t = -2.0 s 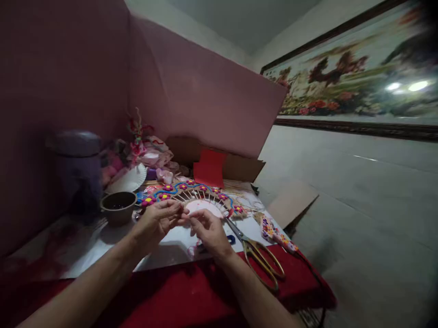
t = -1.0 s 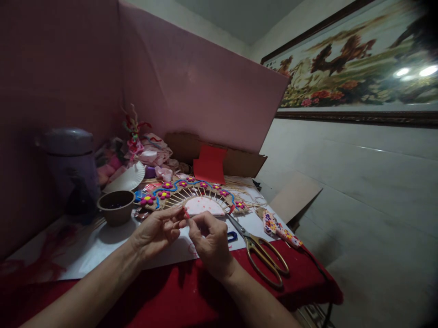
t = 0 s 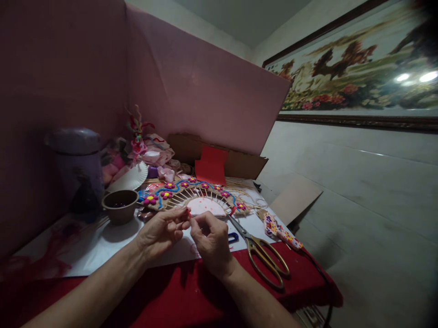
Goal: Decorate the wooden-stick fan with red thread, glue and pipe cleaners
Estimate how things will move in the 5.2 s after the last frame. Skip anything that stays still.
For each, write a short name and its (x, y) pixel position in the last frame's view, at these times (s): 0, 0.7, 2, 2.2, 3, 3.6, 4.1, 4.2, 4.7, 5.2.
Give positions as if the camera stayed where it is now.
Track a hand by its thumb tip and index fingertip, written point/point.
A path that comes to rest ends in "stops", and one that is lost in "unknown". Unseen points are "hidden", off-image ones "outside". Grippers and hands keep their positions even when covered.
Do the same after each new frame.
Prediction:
thin red thread: (192, 218) (196, 212) (202, 210) (202, 209) (194, 216) (195, 215) (194, 213) (193, 212) (191, 220) (195, 215)
small red bead: (188, 210) hidden hidden hidden hidden hidden hidden hidden hidden (182, 234)
left hand: (187, 212)/(188, 209) (191, 216)/(187, 218) (197, 246)/(195, 233) (199, 219)/(197, 209) (196, 208)/(190, 215) (195, 209)/(193, 211) (193, 208)/(190, 207) (190, 204)/(190, 207) (194, 209)/(185, 220) (185, 217)/(182, 219)
right hand: (193, 222)/(191, 228) (200, 219)/(199, 226) (206, 217)/(204, 224) (205, 218)/(204, 224) (197, 223)/(196, 230) (200, 221)/(198, 228) (199, 222)/(196, 229) (199, 222)/(197, 229) (194, 226)/(191, 231) (200, 222)/(197, 229)

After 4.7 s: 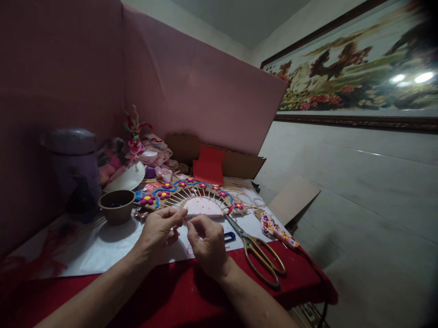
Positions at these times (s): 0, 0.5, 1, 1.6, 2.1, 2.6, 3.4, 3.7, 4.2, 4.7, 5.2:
small red bead: hidden (178, 234) (182, 225) (188, 214) (183, 211) (182, 214) stops
left hand: (190, 209)/(181, 219) (181, 217)/(178, 219) (178, 232)/(178, 240) (189, 221)/(187, 217) (182, 213)/(184, 207) (183, 215)/(184, 210) (186, 214)/(184, 213) stops
right hand: (190, 225)/(187, 231) (196, 221)/(193, 229) (195, 222)/(194, 229) (195, 224)/(193, 230) (192, 226)/(192, 234) (191, 230)/(192, 238) (192, 229)/(194, 238) stops

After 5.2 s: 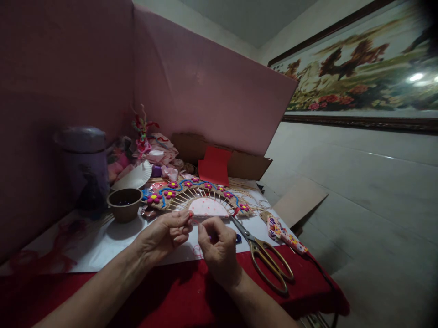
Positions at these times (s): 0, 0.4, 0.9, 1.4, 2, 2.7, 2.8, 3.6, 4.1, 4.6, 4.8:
right hand: (200, 228)/(202, 237) (201, 228)/(202, 236) (200, 231)/(201, 239) (200, 231)/(202, 240) (199, 233)/(200, 241) (200, 232)/(201, 240) (200, 231)/(201, 239) (200, 227)/(198, 232) (200, 225)/(196, 227) stops

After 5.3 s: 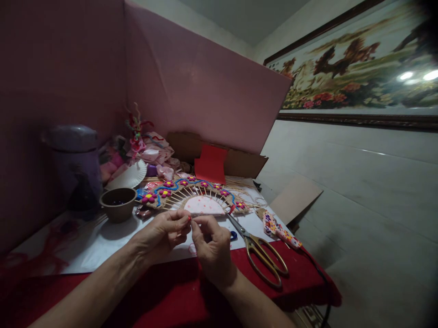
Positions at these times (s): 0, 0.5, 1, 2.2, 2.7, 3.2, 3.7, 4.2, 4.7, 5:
right hand: (193, 226)/(189, 226) (192, 227)/(193, 225) (190, 230)/(189, 224) (190, 226)/(192, 220) (194, 224)/(193, 227) (194, 224)/(192, 223) (197, 221)/(194, 221) (196, 221)/(195, 223) (194, 220)/(192, 219) (204, 212)/(194, 214)

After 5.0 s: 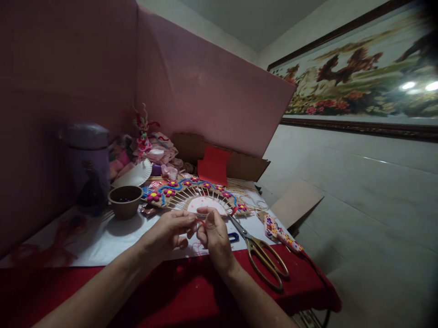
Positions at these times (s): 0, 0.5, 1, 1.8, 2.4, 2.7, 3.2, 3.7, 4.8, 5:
thin red thread: (201, 221) (198, 216) (197, 219) (193, 223) (187, 225) (185, 222) (196, 227) (193, 220) stops
left hand: (200, 217)/(196, 224) (193, 213)/(191, 216) (190, 212)/(193, 211) (183, 214)/(183, 212) (185, 211)/(185, 211) (177, 207)/(175, 206) (185, 218)/(183, 215) (197, 217)/(192, 224) (196, 213)/(189, 226) (190, 212)/(189, 215)
right hand: (210, 211)/(199, 213) (206, 212)/(202, 212) (207, 209)/(198, 214) (201, 209)/(191, 216) (183, 230)/(185, 227) (186, 226)/(187, 228) (196, 218)/(193, 220) (194, 222)/(191, 214) (193, 221)/(193, 226) (194, 221)/(194, 226)

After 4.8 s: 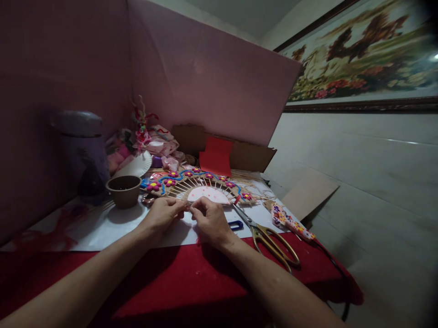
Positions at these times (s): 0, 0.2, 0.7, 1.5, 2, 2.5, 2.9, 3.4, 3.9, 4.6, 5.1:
thin red thread: (190, 207) (188, 207) (189, 207) (189, 209) (189, 208) (189, 209) (190, 209) (189, 210) (189, 210) (191, 224) (189, 220)
left hand: (193, 199)/(186, 212) (188, 198)/(186, 202) (186, 207)/(187, 201) (188, 210)/(190, 202) (189, 211)/(189, 203) (190, 210)/(190, 203) (192, 210)/(192, 206) (192, 210)/(187, 208) (193, 205)/(185, 208) (190, 198)/(185, 201) (190, 196)/(186, 200)

